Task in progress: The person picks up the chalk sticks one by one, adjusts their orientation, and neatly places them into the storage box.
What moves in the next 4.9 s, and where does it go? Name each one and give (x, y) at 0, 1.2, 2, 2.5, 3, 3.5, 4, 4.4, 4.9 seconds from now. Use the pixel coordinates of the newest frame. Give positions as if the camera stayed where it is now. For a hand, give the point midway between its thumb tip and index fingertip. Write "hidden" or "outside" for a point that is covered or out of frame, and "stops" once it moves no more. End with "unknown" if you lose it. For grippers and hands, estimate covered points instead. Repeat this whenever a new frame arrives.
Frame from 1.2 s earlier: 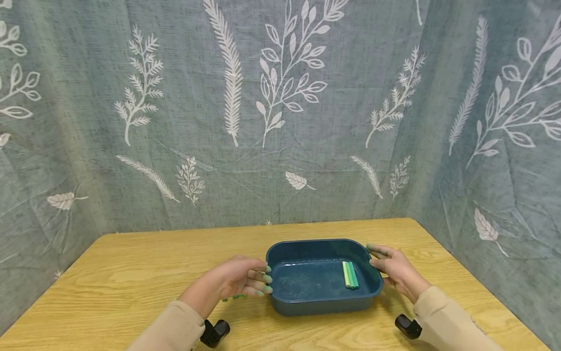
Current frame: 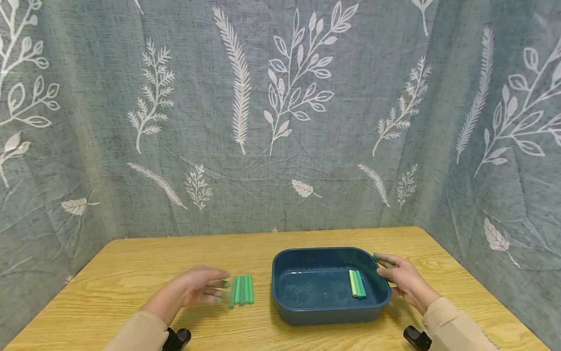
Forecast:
muted green chalk stick: (233, 292) (233, 292) (231, 295) (229, 294) (229, 291) (234, 284) (252, 270) (272, 261) (302, 250)
left hand: (217, 272) (223, 283) (224, 287) (222, 286) (223, 282) (225, 274) (240, 263) (260, 251) (290, 243)

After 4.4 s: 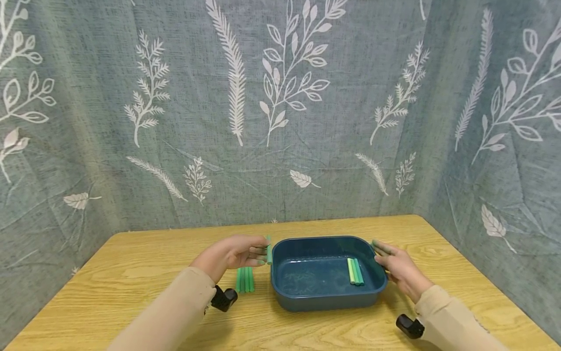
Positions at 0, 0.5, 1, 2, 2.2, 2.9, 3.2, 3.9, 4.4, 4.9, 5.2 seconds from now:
muted green chalk stick: (269, 251) (298, 239) (315, 238) (340, 264) (345, 271) stops
left hand: (258, 241) (287, 233) (305, 230) (330, 256) (333, 262) (332, 258) (327, 245) (285, 243) (264, 249) (247, 252) (235, 254)

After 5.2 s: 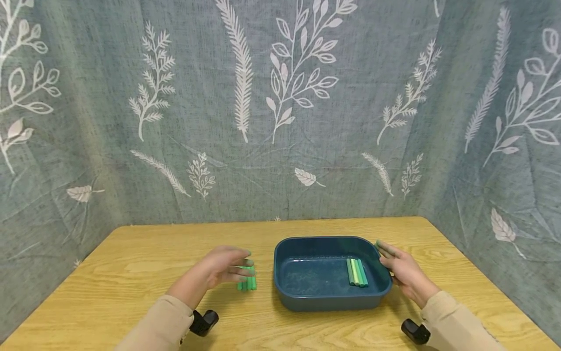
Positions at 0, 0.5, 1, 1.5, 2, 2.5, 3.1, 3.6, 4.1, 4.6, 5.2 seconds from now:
bright green chalk stick: (240, 284) (240, 284) (240, 284) (240, 284) (239, 276) (238, 276) (233, 278) (233, 269) (247, 265) (256, 259) (274, 250)
left hand: (238, 252) (225, 262) (227, 268) (230, 268) (231, 272) (231, 272) (226, 269) (224, 262) (236, 258) (248, 254) (264, 242)

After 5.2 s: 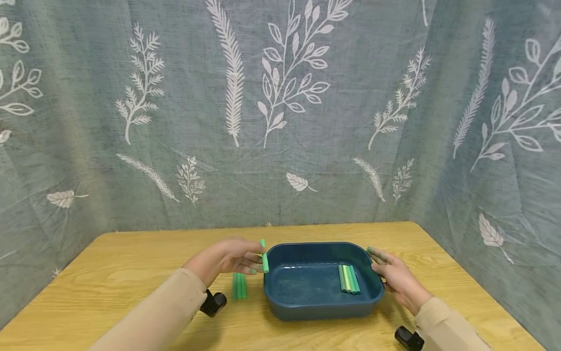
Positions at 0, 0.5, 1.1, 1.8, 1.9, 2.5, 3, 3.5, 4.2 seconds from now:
bright green chalk stick: (265, 256) (296, 243) (330, 257) (335, 274) stops
left hand: (255, 248) (287, 236) (320, 251) (324, 263) (325, 264) (323, 259) (292, 238) (267, 246) (240, 255)

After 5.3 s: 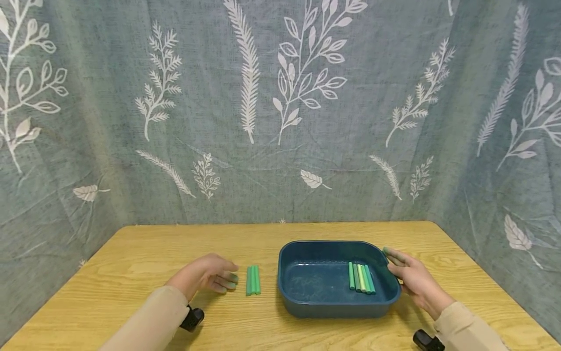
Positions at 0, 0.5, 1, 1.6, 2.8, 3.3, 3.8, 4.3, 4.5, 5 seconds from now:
muted green chalk stick: (248, 281) (248, 281) (248, 281) (249, 281) (240, 279) (265, 259) (309, 248) (338, 251) (343, 253) (344, 268)
left hand: (227, 265) (233, 269) (234, 270) (236, 273) (234, 269) (256, 252) (298, 241) (329, 243) (332, 247) (333, 259)

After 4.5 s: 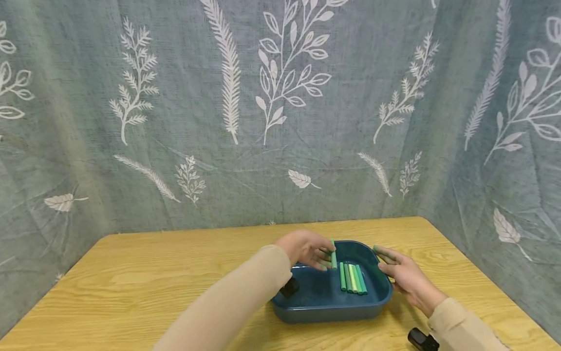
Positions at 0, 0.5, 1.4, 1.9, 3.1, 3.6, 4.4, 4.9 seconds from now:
muted green chalk stick: (333, 254) (335, 270) (342, 275) stops
left hand: (322, 248) (324, 261) (329, 269) (331, 271) (251, 257) (227, 263) (223, 275) (223, 277)

